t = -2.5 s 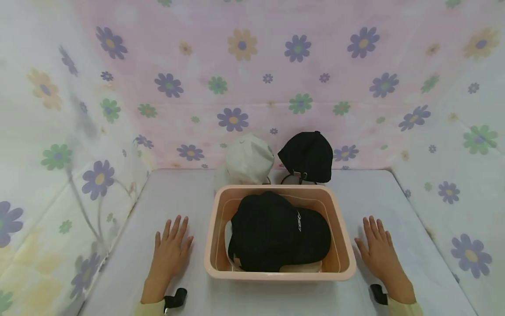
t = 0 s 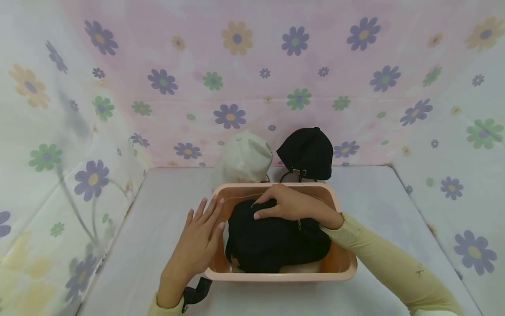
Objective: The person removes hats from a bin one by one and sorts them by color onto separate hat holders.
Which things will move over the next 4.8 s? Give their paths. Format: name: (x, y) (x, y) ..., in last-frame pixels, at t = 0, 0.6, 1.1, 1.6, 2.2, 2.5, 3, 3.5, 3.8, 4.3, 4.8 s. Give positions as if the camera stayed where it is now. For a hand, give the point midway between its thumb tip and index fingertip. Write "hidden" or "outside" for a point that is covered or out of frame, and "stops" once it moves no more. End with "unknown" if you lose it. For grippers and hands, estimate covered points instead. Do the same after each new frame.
black baseball cap with white lettering: (276, 233) (274, 230) (275, 219) (287, 198) (316, 139) (310, 134) (307, 146) (305, 155) stops
right hand: (247, 216) (254, 209) (266, 197) (293, 167) (332, 109) (317, 107) (301, 121) (293, 130) (293, 134) (296, 133) (299, 132)

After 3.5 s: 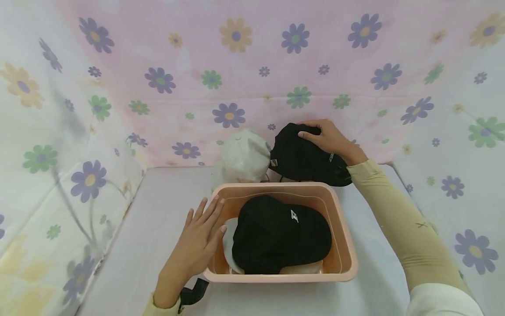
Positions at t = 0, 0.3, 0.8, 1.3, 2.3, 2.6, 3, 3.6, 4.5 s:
left hand: (220, 213) (220, 213) (219, 212) (218, 212) (219, 211) (220, 189) (250, 146) (263, 132) (274, 137)
right hand: (292, 129) (292, 133) (296, 132) (299, 131) (316, 137) (330, 146) (342, 154) (348, 156) (343, 163)

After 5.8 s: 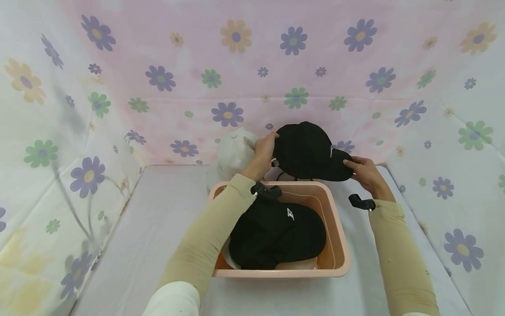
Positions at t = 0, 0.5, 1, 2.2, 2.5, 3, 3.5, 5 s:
left hand: (271, 136) (274, 142) (275, 147) stops

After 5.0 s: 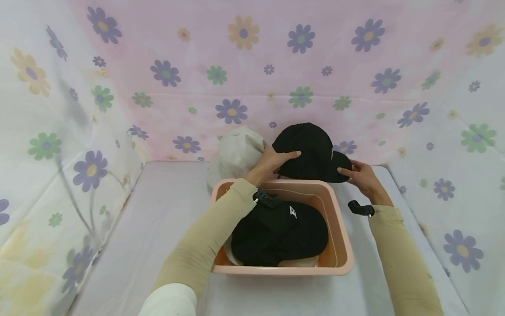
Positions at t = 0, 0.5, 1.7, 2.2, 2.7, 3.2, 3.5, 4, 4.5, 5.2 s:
black baseball cap with white logo: (275, 231) (275, 231) (275, 231) (275, 231) (275, 238) (273, 236) (273, 235) (276, 232) (278, 228) (280, 207)
left hand: (277, 146) (276, 148) (275, 139) (235, 181) (222, 209) stops
right hand: (337, 163) (339, 160) (307, 156) (267, 195) (244, 217) (245, 217) (248, 216) (255, 213) (263, 209) (281, 184)

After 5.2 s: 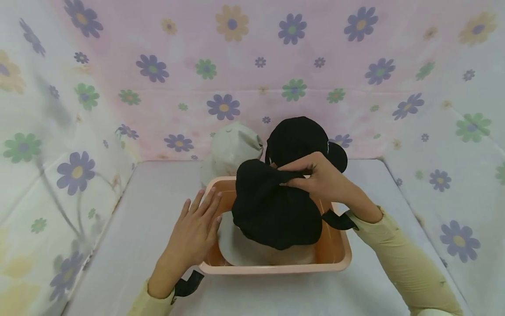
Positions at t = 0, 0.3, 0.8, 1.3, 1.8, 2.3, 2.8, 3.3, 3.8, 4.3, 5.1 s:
black baseball cap with white logo: (275, 205) (286, 172) (320, 126) (314, 129) (305, 139) (303, 142) stops
left hand: (216, 206) (216, 204) (216, 205) (215, 205) (215, 206) (215, 206) (215, 205) (213, 203) (211, 201) (229, 157) (275, 134)
right hand: (275, 181) (297, 150) (336, 97) (321, 103) (302, 117) (298, 124) (296, 128) (298, 127) (311, 125) (336, 122) (333, 144)

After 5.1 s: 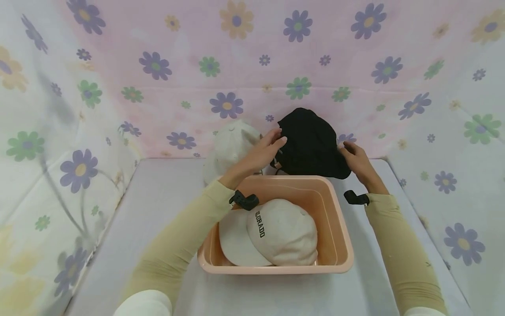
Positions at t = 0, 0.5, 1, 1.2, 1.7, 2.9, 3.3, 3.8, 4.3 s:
left hand: (279, 133) (269, 127) (272, 125) (271, 126) (281, 123) (277, 137) (279, 139) (283, 142) (282, 143)
right hand: (337, 143) (339, 150) (343, 152) (342, 146) (340, 145) (336, 153) (334, 154) (335, 157) (331, 159)

